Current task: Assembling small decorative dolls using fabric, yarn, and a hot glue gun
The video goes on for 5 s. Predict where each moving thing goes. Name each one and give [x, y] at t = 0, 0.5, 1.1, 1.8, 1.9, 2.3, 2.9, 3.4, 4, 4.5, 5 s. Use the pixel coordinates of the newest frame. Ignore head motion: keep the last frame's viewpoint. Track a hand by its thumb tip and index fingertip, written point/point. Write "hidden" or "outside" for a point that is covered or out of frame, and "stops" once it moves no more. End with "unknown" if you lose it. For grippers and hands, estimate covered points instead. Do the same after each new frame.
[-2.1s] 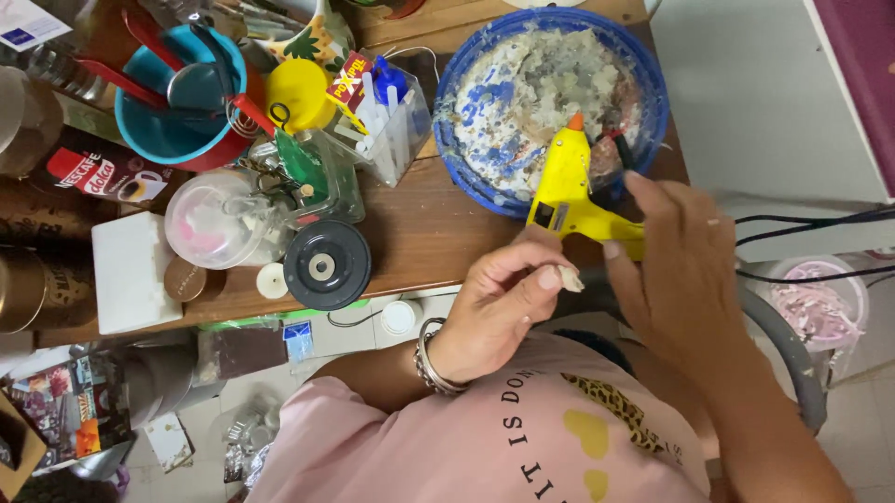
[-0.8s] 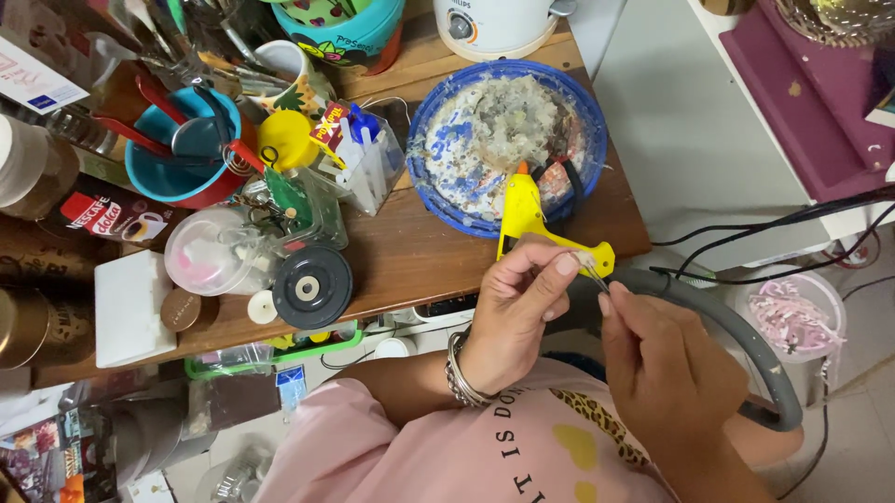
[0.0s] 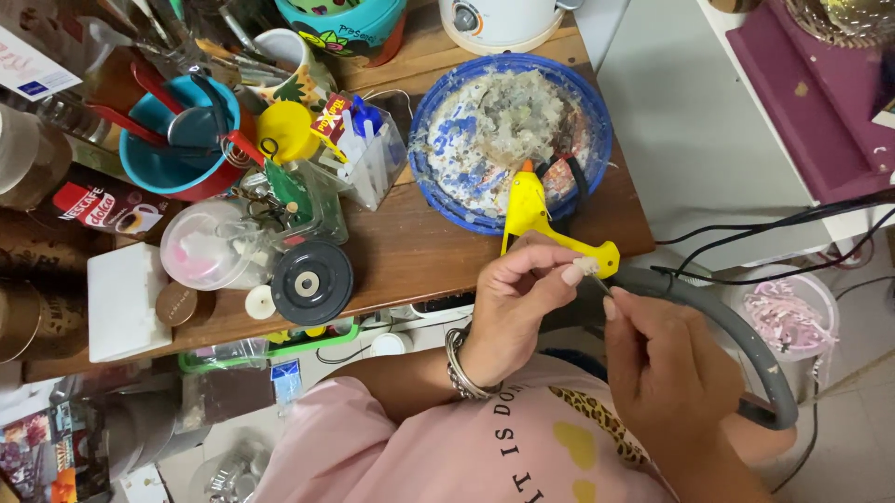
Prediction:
small cream fabric doll piece: [586, 265] [594, 262] [611, 262] [609, 275] [610, 279] [607, 289] [642, 335] [650, 350] stops
black metal tweezers: [601, 285] [603, 285] [619, 279] [615, 304] [615, 309] [618, 324] [677, 324] [678, 343] [728, 344] [720, 351] [711, 359]
left hand: [571, 277]/[579, 263] [581, 272]/[584, 262] [598, 282]/[602, 260] [588, 285]/[600, 271] [590, 290]/[598, 275] [587, 297]/[596, 286] [617, 337]/[626, 325] [624, 351]/[637, 341] [621, 349]/[634, 338] [618, 350]/[634, 341] [611, 351]/[637, 338]
right hand: [619, 307]/[628, 295] [622, 306]/[628, 296] [636, 301]/[646, 294] [637, 301]/[647, 302] [637, 304]/[643, 309] [642, 327]/[651, 345] [705, 336]/[687, 322] [703, 345]/[691, 348] [694, 353]/[687, 333] [660, 364]/[666, 351] [655, 362]/[668, 350]

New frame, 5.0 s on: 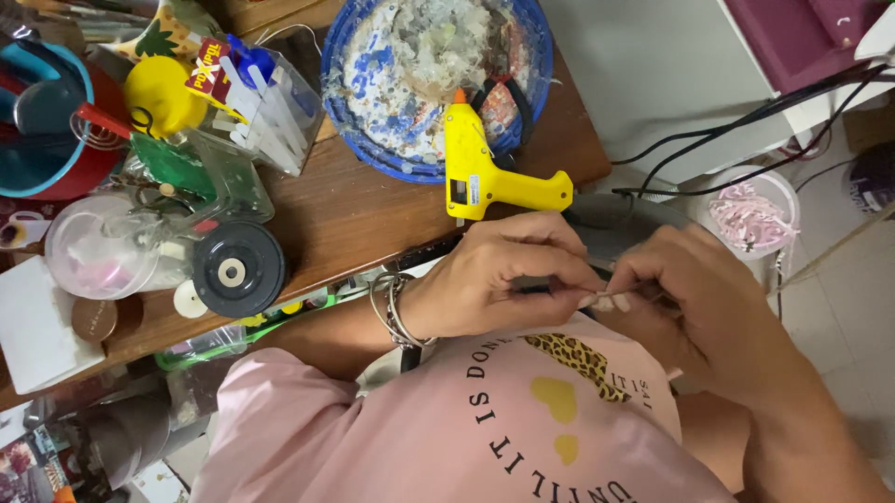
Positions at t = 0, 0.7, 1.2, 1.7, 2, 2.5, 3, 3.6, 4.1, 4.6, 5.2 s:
small cream fabric doll piece: [604, 302] [602, 292] [614, 284] [619, 289] [622, 287] [643, 303] [642, 316] [664, 313] [658, 315] [672, 316] [692, 327]
black metal tweezers: [657, 296] [647, 285] hidden hidden hidden hidden [666, 378] [664, 387] [653, 382] [704, 388] [758, 366]
left hand: [570, 305]/[591, 288] [576, 292]/[585, 282] [587, 279]/[603, 273] [597, 302]/[612, 278] [597, 297]/[617, 274] [612, 313]/[625, 290] [616, 294]/[645, 283] [626, 316]/[655, 302] [635, 313]/[646, 298] [645, 297]/[653, 294] [657, 323]/[678, 308]
right hand: [609, 309]/[619, 296] [615, 294]/[618, 292] [632, 279]/[624, 283] [631, 287]/[622, 289] [634, 288]/[629, 282] [657, 305]/[661, 299] [657, 326]/[672, 342] [696, 315]/[672, 318] [681, 310]/[661, 309] [692, 325]/[701, 322] [703, 327]/[711, 319]

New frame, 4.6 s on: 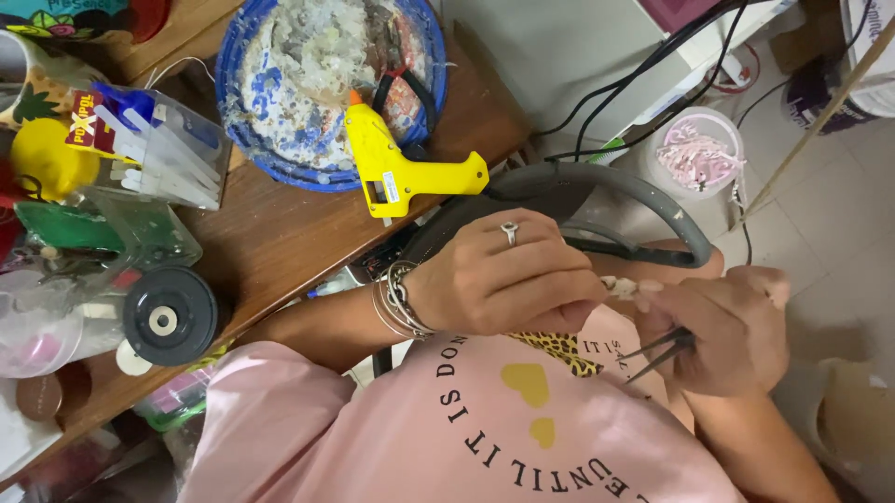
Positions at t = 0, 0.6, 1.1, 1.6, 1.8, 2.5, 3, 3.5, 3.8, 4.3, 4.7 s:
small cream fabric doll piece: [621, 288] [640, 297] [635, 298] [631, 281] [635, 283] [642, 286] [637, 276] [643, 257] [641, 263] [632, 277] [645, 279]
black metal tweezers: [661, 349] [708, 323] [692, 301] [709, 336] [701, 348] [688, 336] [674, 323] [650, 319] [703, 343] [702, 306] [666, 287]
left hand: [588, 277]/[593, 276] [604, 302]/[619, 287] [610, 289]/[623, 287] [607, 286]/[609, 274] [611, 288]/[618, 272] [620, 294]/[620, 283] [625, 276]/[611, 275] [629, 275]/[619, 270] [619, 278]/[614, 270] [610, 287]/[610, 270] [627, 295]/[624, 274]
right hand: [644, 288]/[651, 285] [654, 290]/[660, 283] [648, 293]/[646, 287] [666, 289]/[687, 286] [650, 289]/[665, 288] [651, 284]/[662, 281] [648, 275]/[667, 281] [630, 274]/[649, 285] [677, 286]/[694, 280] [680, 306]/[697, 283] [681, 292]/[690, 286]

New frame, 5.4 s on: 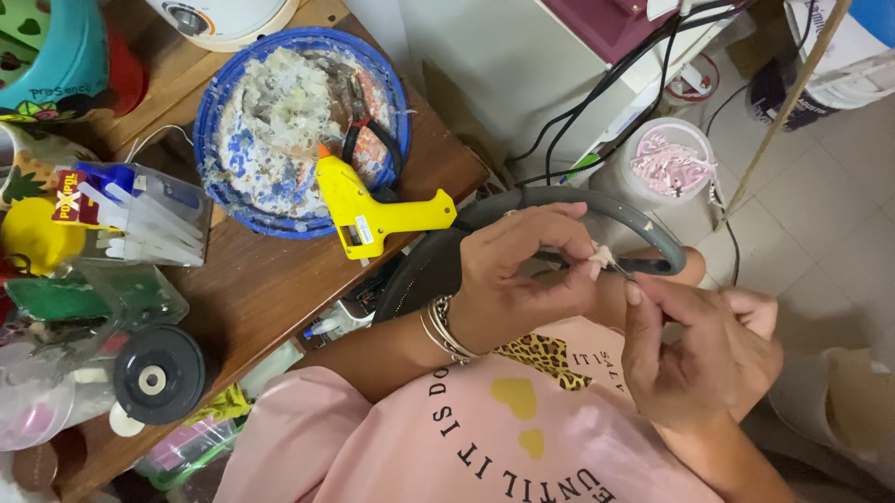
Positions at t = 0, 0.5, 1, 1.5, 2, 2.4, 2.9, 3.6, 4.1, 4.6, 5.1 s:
small cream fabric doll piece: [601, 257] [610, 257] [636, 257] [622, 280] [619, 265] [640, 271] [641, 278] [619, 267] [625, 270] [631, 272] [632, 280]
black metal tweezers: [622, 272] [695, 286] [687, 292] [659, 261] [675, 271] [698, 272] [706, 306] [705, 288] hidden hidden hidden
left hand: [588, 267]/[580, 249] [594, 269]/[588, 253] [607, 281]/[616, 262] [603, 295]/[618, 264] [611, 282]/[613, 255] [587, 285]/[587, 261] [619, 278]/[627, 271] [591, 246]/[596, 257] [600, 238]/[605, 251] [604, 247]/[609, 261] [602, 263]/[602, 267]
right hand: [645, 276]/[648, 278] [643, 289]/[669, 259] [641, 270]/[650, 258] [639, 286]/[629, 259] [641, 286]/[622, 271] [656, 279]/[642, 268] [650, 292]/[650, 281] [697, 290]/[687, 259] [751, 297]/[672, 264] [726, 266]/[663, 252] [752, 321]/[668, 281]

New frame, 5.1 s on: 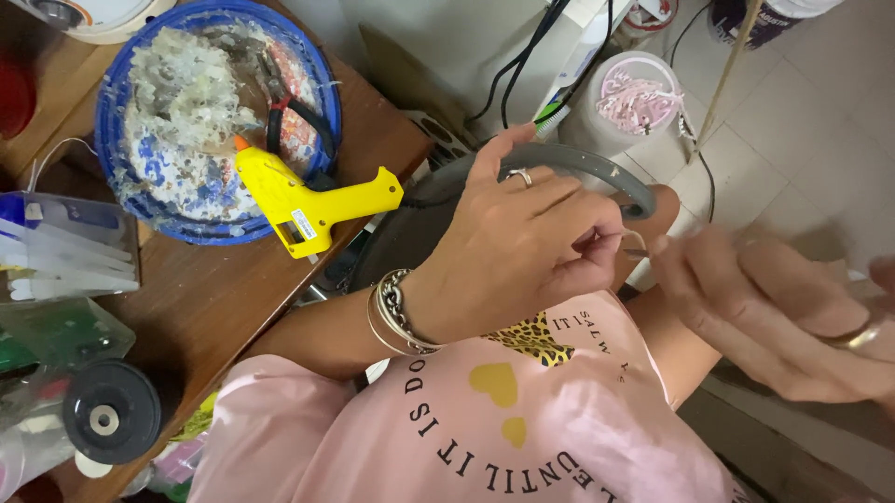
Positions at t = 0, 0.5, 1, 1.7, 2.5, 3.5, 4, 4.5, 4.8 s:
small cream fabric doll piece: [633, 242] [648, 255] [669, 261] [792, 223] [818, 205] [806, 218] [804, 216] [820, 223] [812, 229]
black metal tweezers: hidden hidden hidden [764, 269] [798, 234] [787, 262] [782, 252] stops
left hand: [600, 230]/[601, 233] [612, 239]/[606, 243] [632, 251]/[626, 255] [741, 212]/[764, 212] [781, 205]/[803, 200] [775, 222]/[791, 215] [774, 227]/[792, 215] [793, 234]/[776, 238] [782, 236]/[806, 222]
right hand: [764, 262]/[671, 237] [795, 276]/[720, 263] [779, 269]/[708, 263] [766, 279]/[776, 274] [803, 253]/[804, 248] [800, 253]/[796, 260] [802, 254]/[784, 246] [780, 265]/[797, 259] [796, 263]/[791, 266]

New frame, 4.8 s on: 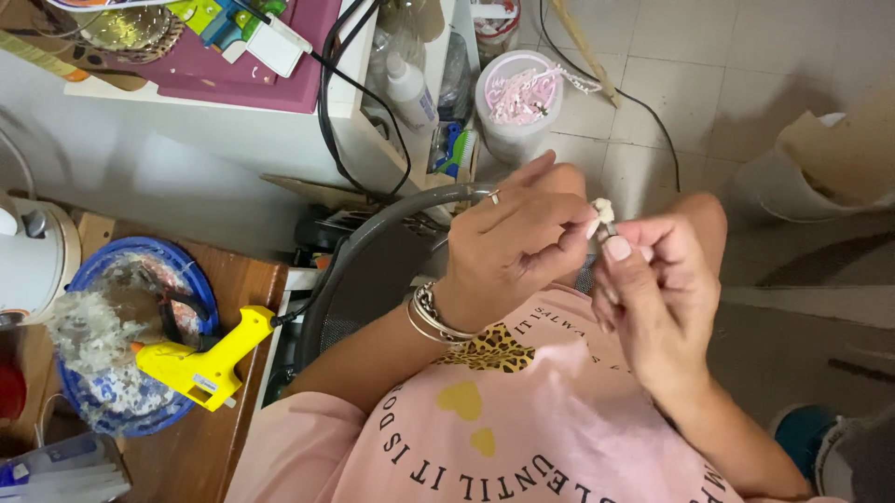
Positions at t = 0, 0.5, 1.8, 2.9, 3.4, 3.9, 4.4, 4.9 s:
small cream fabric doll piece: [603, 212] [595, 215] [604, 230] [606, 262] [615, 267] [618, 261] [616, 267] [621, 276]
black metal tweezers: [608, 235] [606, 247] [601, 271] [683, 274] [673, 274] [677, 282] [691, 296] [683, 297]
left hand: [584, 223]/[583, 215] [579, 234]/[577, 220] [586, 243]/[566, 249] [582, 275]/[584, 267] [588, 287]/[585, 268] [597, 274]/[593, 258] [599, 280]/[594, 265] [595, 284]/[594, 272]
right hand: [617, 244]/[616, 247] [621, 252]/[611, 259] [615, 266]/[592, 273] [636, 283]/[635, 270] [634, 281]/[635, 273] [634, 275]/[644, 273] [645, 280]/[652, 278] [642, 288]/[651, 282]

